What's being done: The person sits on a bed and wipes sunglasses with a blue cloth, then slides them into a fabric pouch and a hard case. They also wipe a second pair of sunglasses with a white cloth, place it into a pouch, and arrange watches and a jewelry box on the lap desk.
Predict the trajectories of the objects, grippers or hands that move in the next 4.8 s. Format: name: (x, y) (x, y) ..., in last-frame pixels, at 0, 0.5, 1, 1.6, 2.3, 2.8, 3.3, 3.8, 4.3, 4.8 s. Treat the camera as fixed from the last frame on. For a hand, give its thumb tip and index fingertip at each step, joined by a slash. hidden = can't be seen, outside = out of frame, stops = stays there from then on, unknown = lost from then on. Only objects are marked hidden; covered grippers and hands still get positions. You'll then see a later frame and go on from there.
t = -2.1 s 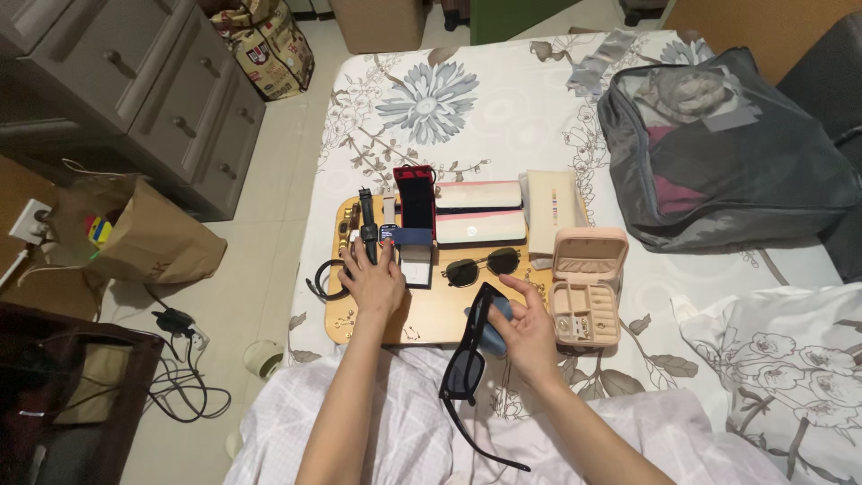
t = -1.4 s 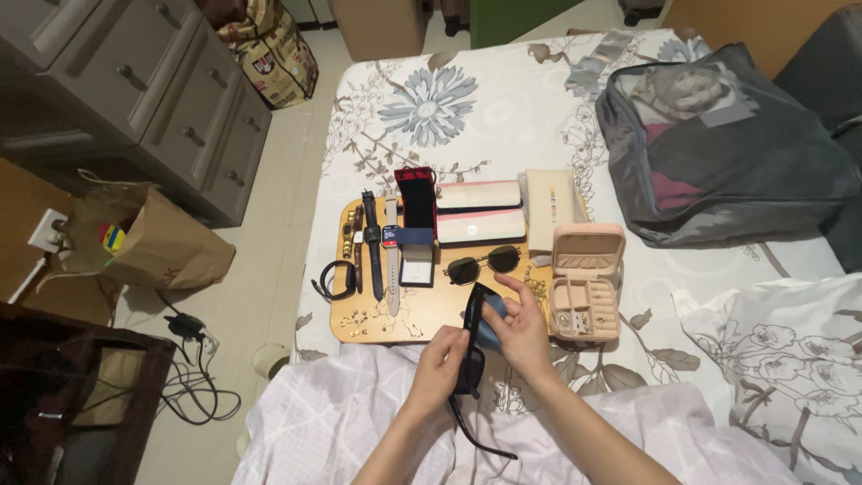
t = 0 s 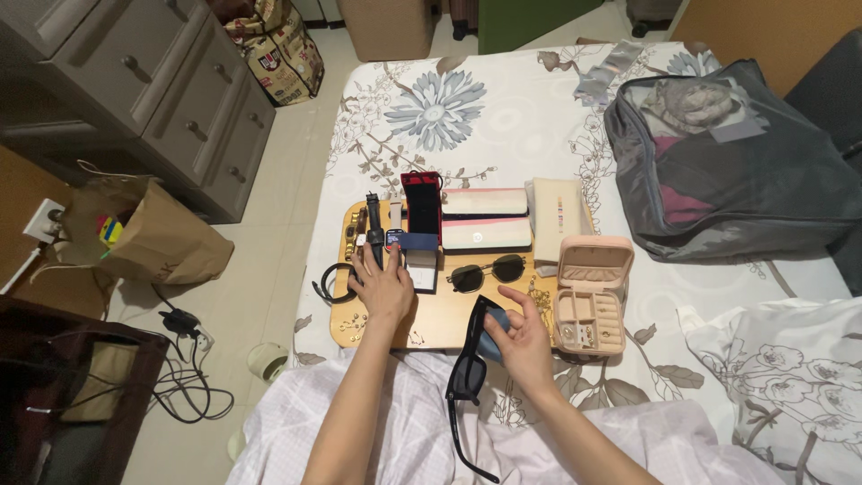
black thick-framed sunglasses: (471, 352) (474, 351) (480, 362) (484, 378) (486, 379) (478, 378) (473, 369) (482, 355) (482, 352) (483, 347)
blue cleaning cloth: (493, 333) (494, 332) (494, 340) (503, 350) (504, 338) (485, 342) (484, 332) (501, 323) stops
left hand: (401, 270)/(393, 245) (397, 275)/(382, 250) (469, 354)/(483, 357) (477, 369)/(489, 385) (473, 364)/(494, 379) (468, 359)/(491, 362) (464, 360)/(481, 370) (399, 256)/(390, 230) (385, 258)/(369, 229) (483, 345)/(492, 362)
right hand: (487, 319)/(500, 289) (488, 319)/(501, 288) (481, 329)/(494, 293) (492, 330)/(527, 272) (491, 326)/(509, 301) (490, 328)/(502, 340) (483, 336)/(500, 314) (498, 325)/(515, 307) stops

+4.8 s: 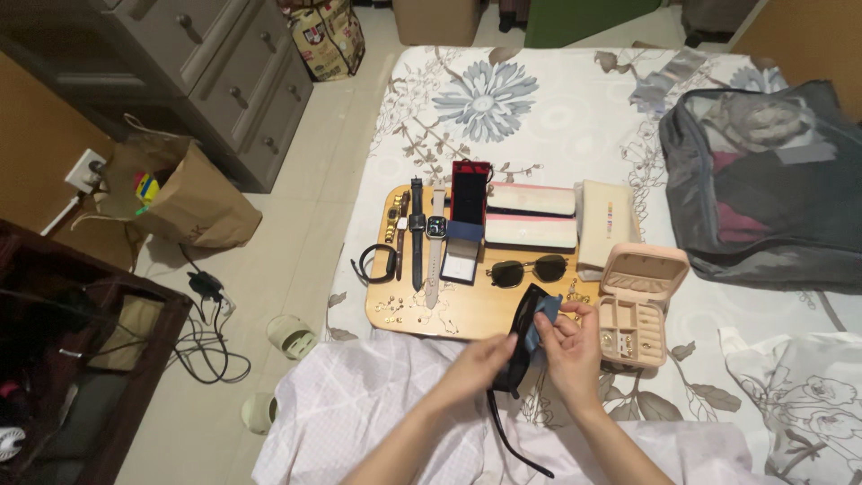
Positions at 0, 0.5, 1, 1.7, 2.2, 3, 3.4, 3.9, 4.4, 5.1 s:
black thick-framed sunglasses: (519, 339) (517, 341) (518, 348) (507, 344) (499, 336) (518, 336) (472, 331) (520, 359) (530, 370) (492, 374)
blue cleaning cloth: (543, 318) (533, 319) (543, 314) (534, 325) (552, 339) (529, 350) (499, 379) (557, 326) (548, 319) (560, 328)
left hand: (519, 337)/(524, 355) (507, 341)/(511, 355) (513, 344)/(516, 358) (500, 339)/(511, 355) (486, 328)/(507, 343) (508, 336)/(519, 340) (463, 331)/(472, 329) (515, 356)/(520, 364) (527, 366)/(537, 377) (480, 365)/(500, 382)
right hand: (541, 318)/(560, 307) (530, 319)/(546, 310) (539, 316)/(563, 294) (534, 324)/(550, 301) (554, 325)/(555, 317) (519, 355)/(545, 339) (498, 379)/(516, 359) (555, 325)/(556, 323) (551, 324)/(581, 319) (572, 324)/(582, 313)

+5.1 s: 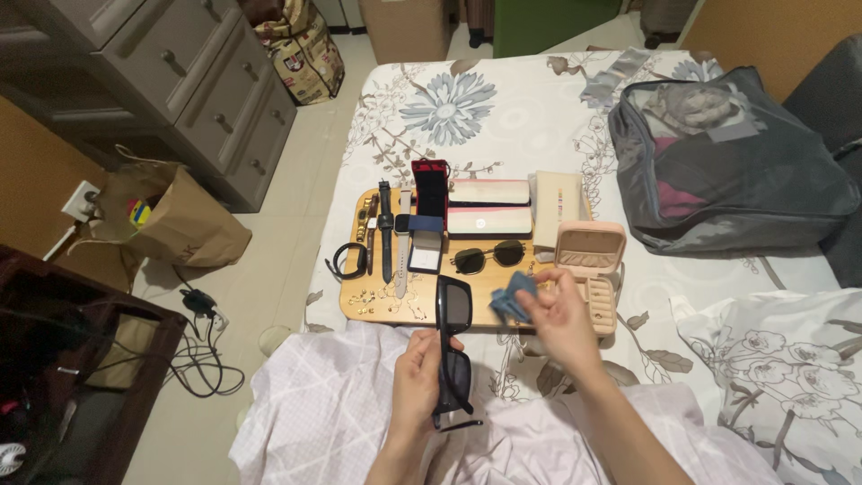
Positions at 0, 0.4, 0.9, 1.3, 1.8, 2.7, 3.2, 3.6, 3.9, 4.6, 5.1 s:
black thick-framed sunglasses: (451, 345) (463, 343) (478, 341) (477, 344) (463, 342) (481, 349) (451, 329) (454, 323) (481, 349) (451, 323) (454, 334)
blue cleaning cloth: (513, 299) (508, 293) (501, 311) (499, 322) (518, 301) (528, 290) (510, 306) (471, 359) (492, 330) (468, 372) (539, 298)
left hand: (439, 337)/(459, 352) (448, 338)/(468, 354) (472, 338)/(473, 346) (472, 341)/(472, 350) (452, 336)/(470, 350) (470, 345)/(482, 355) (438, 325)/(458, 332) (448, 321)/(451, 328) (475, 351)/(474, 351) (440, 320)/(453, 325) (440, 325)/(460, 338)
right hand: (523, 295)/(532, 284) (520, 295)/(522, 289) (501, 312)/(520, 305) (491, 325)/(514, 318) (519, 300)/(530, 289) (530, 275)/(549, 275) (504, 321)/(516, 318) (463, 368)/(473, 350) (490, 323)/(499, 313) (471, 367)/(480, 356) (554, 281)/(542, 275)

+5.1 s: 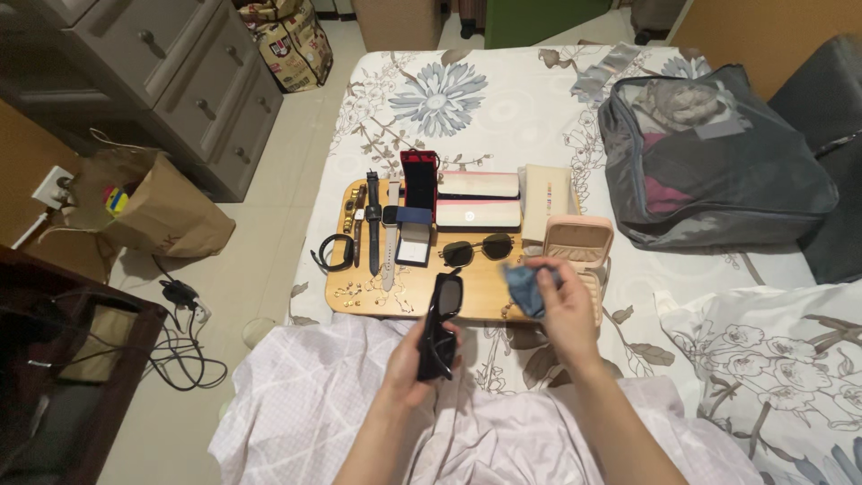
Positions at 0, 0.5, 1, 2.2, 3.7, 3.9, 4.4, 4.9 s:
black thick-framed sunglasses: (440, 326) (427, 318) (478, 279) (597, 254) (567, 251) (519, 277) (498, 327) (497, 335)
blue cleaning cloth: (525, 290) (464, 286) stops
cream glasses pouch: (547, 199) (547, 199) (547, 199) (551, 182) (480, 202) (442, 257) (401, 310) (400, 329)
left hand: (427, 316)/(446, 329) (435, 320)/(434, 323) (474, 304)/(468, 282) (529, 222)/(569, 201) (513, 256)/(466, 172) (487, 302)/(428, 227) (455, 347)/(419, 272) (456, 369)/(433, 289)
right hand: (541, 273)/(528, 266) (477, 272)/(491, 255) (485, 298)/(478, 298) (610, 246)/(591, 252) (581, 244)/(567, 240) (530, 273)/(524, 267) (508, 316)/(498, 326) (501, 327)/(495, 327)

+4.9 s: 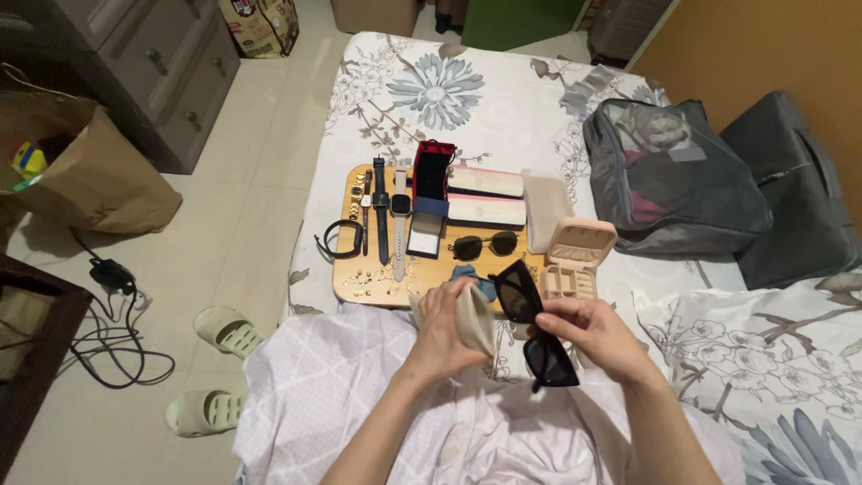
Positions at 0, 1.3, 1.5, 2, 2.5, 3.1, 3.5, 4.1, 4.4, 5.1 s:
black thick-framed sunglasses: (535, 327) (438, 302) (436, 302) (450, 323) hidden hidden hidden hidden hidden hidden
blue cleaning cloth: (470, 279) (469, 277) (473, 281) (491, 299) (487, 282) (495, 299) (511, 287) (511, 323) (504, 323) (512, 328)
cream glasses pouch: (465, 319) (435, 304) (434, 302) (448, 323) (441, 363) (458, 364) (455, 357) (442, 376) (436, 373) (443, 371)
left hand: (491, 359)/(472, 282) (467, 322)/(431, 270) (464, 323)/(430, 271) (467, 361)/(468, 281) (443, 373)/(474, 302) (454, 356)/(481, 295) (467, 358)/(480, 292) (450, 396)/(498, 333) (440, 378)/(489, 323) (447, 399)/(500, 334)
right hand: (542, 320)/(529, 320) (474, 282)/(492, 266) (478, 284)/(490, 279) (488, 282)/(482, 280) (514, 257)/(499, 252) (519, 291)/(512, 271) (528, 278)/(541, 271) (518, 278)/(509, 270) (519, 312)/(506, 289) (516, 326)/(511, 328)

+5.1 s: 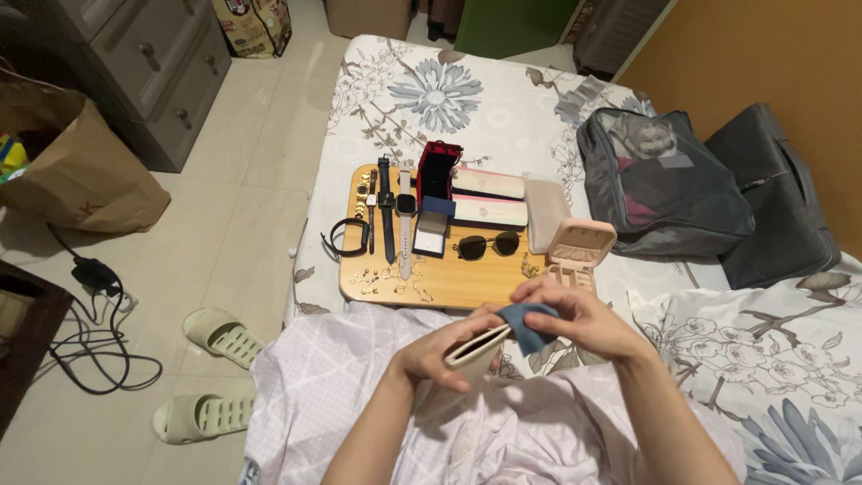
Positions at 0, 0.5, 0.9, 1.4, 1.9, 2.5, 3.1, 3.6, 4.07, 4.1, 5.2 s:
blue cleaning cloth: (529, 325) (537, 313) (555, 308) (481, 323) (484, 317) hidden hidden hidden hidden hidden hidden
cream glasses pouch: (462, 366) (476, 351) (487, 333) (476, 321) (477, 318) (514, 308) (530, 182) (519, 184) stops
translucent white sleeve: (547, 212) (547, 212) (547, 212) (547, 212) (547, 212) (547, 212) (547, 212) (547, 212) (542, 217) (542, 217) (621, 122)
left hand: (469, 392)/(515, 331) (484, 402)/(503, 306) (504, 358)/(491, 299) (498, 345)/(484, 291) (507, 351)/(483, 287) (507, 354)/(487, 272) (511, 206)/(525, 163) (516, 181)/(517, 147) (523, 199)/(520, 184) (523, 198)/(520, 184) (555, 124)/(539, 129)
right hand: (531, 323)/(525, 325) (547, 310)/(544, 307) (561, 313)/(556, 297) (492, 335)/(490, 324) (488, 329)/(490, 326) (528, 315)/(533, 314) (657, 246)/(660, 245) (667, 251)/(669, 249) (639, 250)/(641, 247) (639, 250)/(640, 247) (650, 238)/(658, 234)

